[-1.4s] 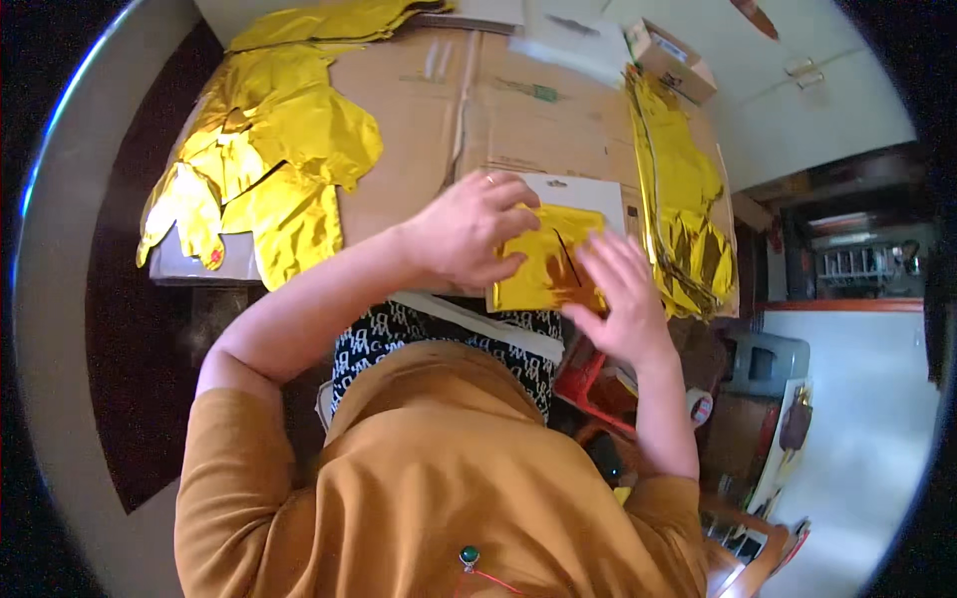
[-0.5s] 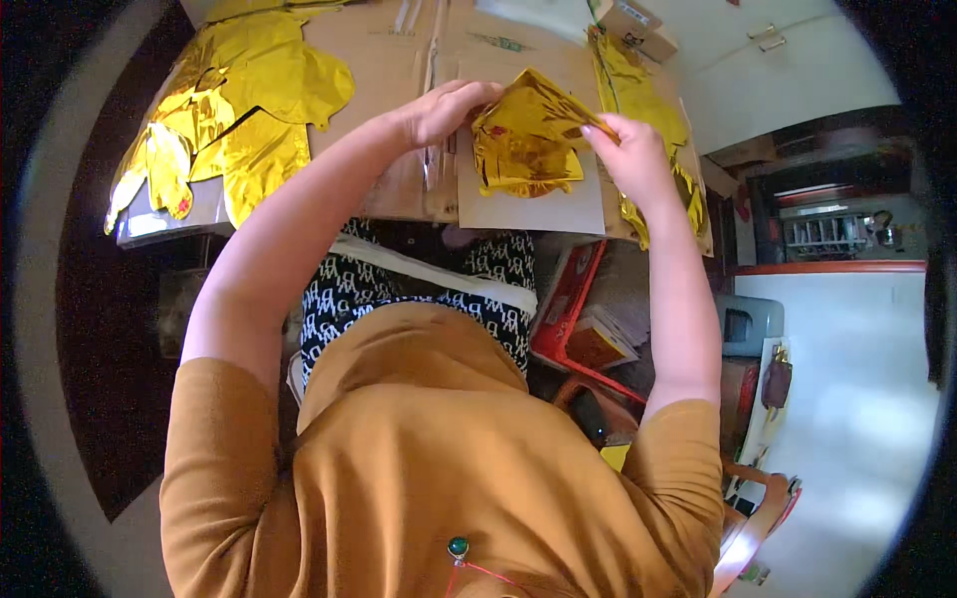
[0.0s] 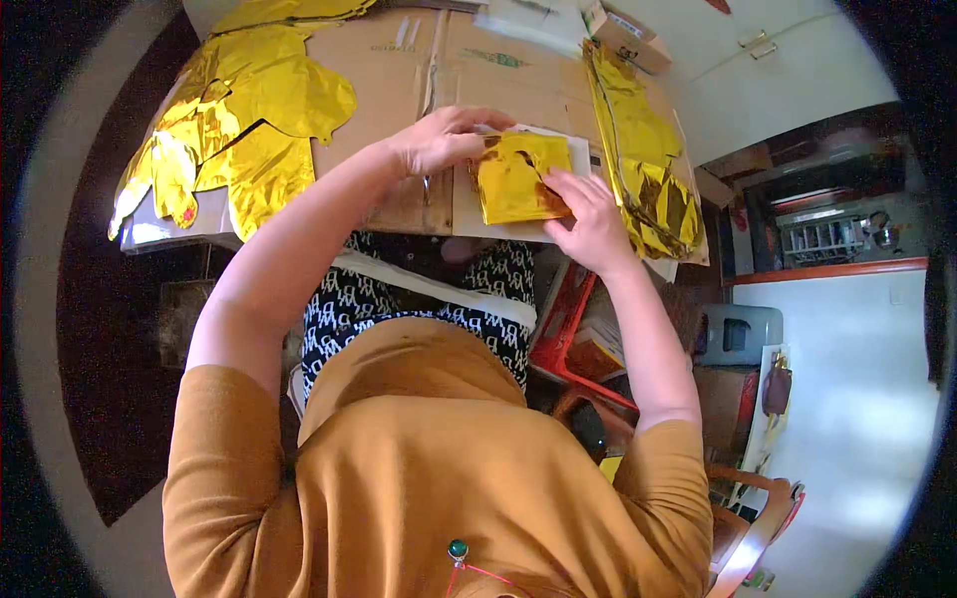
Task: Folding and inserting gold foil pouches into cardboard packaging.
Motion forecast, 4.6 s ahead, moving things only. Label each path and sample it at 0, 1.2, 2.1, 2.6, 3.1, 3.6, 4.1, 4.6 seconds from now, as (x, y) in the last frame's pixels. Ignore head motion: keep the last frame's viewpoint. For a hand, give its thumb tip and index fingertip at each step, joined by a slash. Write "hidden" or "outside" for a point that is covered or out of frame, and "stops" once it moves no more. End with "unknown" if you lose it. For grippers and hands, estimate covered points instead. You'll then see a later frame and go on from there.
white ribbon strip: hidden hidden hidden (450, 279) (395, 295) (407, 285) (430, 288) (415, 262)
left hand: (480, 149)/(510, 129) (408, 283)/(405, 281) (416, 289)/(412, 287) (432, 301)/(434, 292) (355, 304)/(354, 299) (389, 322)/(401, 318) (403, 311)/(419, 304) (394, 282)/(405, 287)
right hand: (547, 220)/(551, 175) (444, 290)/(445, 288) (461, 302)/(462, 300) (457, 282)/(452, 274) (427, 286)/(431, 289) (421, 278)/(432, 274) (429, 239)/(436, 239) (429, 238)/(436, 241)

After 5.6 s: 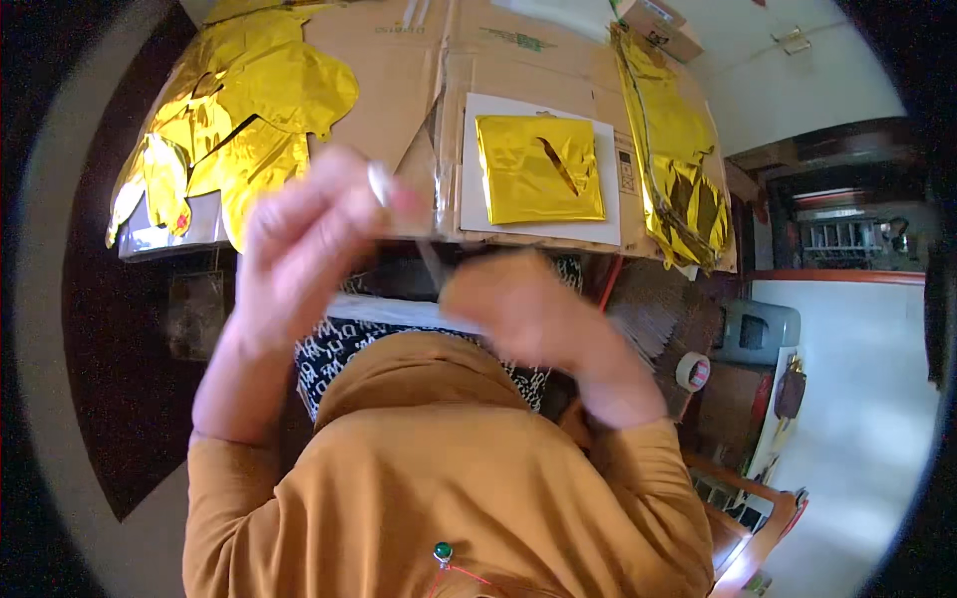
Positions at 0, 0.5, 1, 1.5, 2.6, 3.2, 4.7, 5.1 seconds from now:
folded gold foil balloon: (540, 169) (540, 169) (540, 169) (540, 169) (540, 169) (540, 169) (533, 157) (544, 146)
white ribbon strip: (381, 187) (402, 184) (440, 272) (466, 295) (471, 281) (468, 258) (571, 200) (609, 184)
left hand: (430, 254)/(442, 248) (418, 245)/(433, 251) (443, 293)/(460, 291) (453, 301)/(466, 303) (461, 282)/(475, 287) (460, 269)/(469, 271) (494, 213)/(503, 192) (507, 158)/(519, 139)
right hand: (453, 320)/(453, 311) (454, 289)/(464, 292) (460, 286)/(468, 286) (465, 263)/(469, 268) (470, 248)/(478, 246) (472, 291)/(479, 282) (582, 192)/(583, 188) (615, 182)/(617, 180)

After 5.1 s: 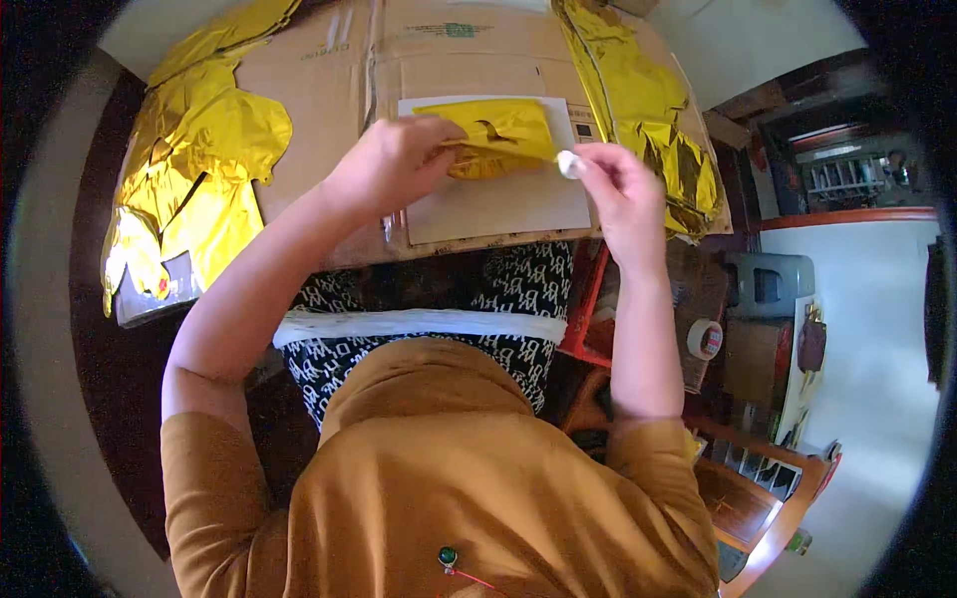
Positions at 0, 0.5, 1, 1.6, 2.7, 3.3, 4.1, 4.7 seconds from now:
folded gold foil balloon: (490, 138) (489, 131) (469, 145) (491, 176) (530, 243) (487, 188) (520, 195) (461, 258)
white cardboard backing card: (492, 169) (492, 169) (492, 169) (497, 172) (522, 244) (479, 196) (513, 191) (443, 256)
clear plastic bag with warning text: hidden hidden hidden hidden hidden (420, 138) (405, 195) (395, 212)
left hand: (452, 159)/(462, 136) (450, 130)/(451, 116) (453, 183)/(439, 101) (473, 217)/(475, 120) (471, 184)/(448, 118) (432, 84)/(420, 82) (445, 131)/(436, 128) (328, 171)/(369, 164)
right hand: (576, 161)/(579, 159) (529, 158)/(519, 148) (491, 121)/(502, 87) (507, 186)/(544, 136) (556, 277)/(548, 260) (536, 194)/(524, 186) (543, 228)/(552, 203) (483, 294)/(485, 270)

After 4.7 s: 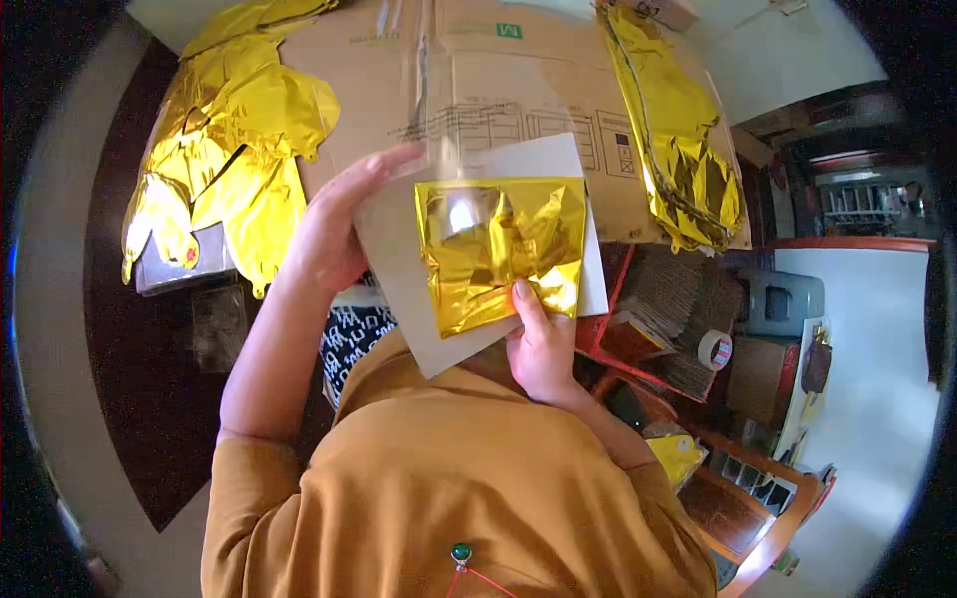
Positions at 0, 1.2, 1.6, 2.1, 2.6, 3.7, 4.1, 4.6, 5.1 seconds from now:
folded gold foil balloon: (501, 251) (471, 230) (495, 188) (509, 182) (505, 155) (478, 142) (494, 143) stops
white cardboard backing card: (486, 248) (465, 227) (488, 200) (499, 190) (497, 165) (471, 148) (483, 152) stops
clear plastic bag with warning text: (441, 202) (464, 235) (486, 210) (498, 200) (497, 182) (478, 163) (486, 163) stops
thin wrapped plastic straw: hidden hidden hidden hidden hidden (421, 21) (580, 206) (577, 173) (574, 170)
left hand: (380, 156)/(417, 153) (409, 325)/(372, 223) (434, 293)/(407, 215) (435, 277)/(413, 217) (471, 251)/(473, 144) (482, 237)/(479, 207) (469, 224)/(468, 211) (474, 213)/(471, 197) (471, 216)/(469, 201)
right hand: (517, 288)/(519, 265) (560, 262)/(543, 246) (550, 280)/(548, 253) (559, 274)/(554, 273) (574, 254)/(605, 231) (413, 14)/(435, 14) (577, 194)/(573, 177) (578, 214)/(580, 209) (572, 225)/(576, 190)

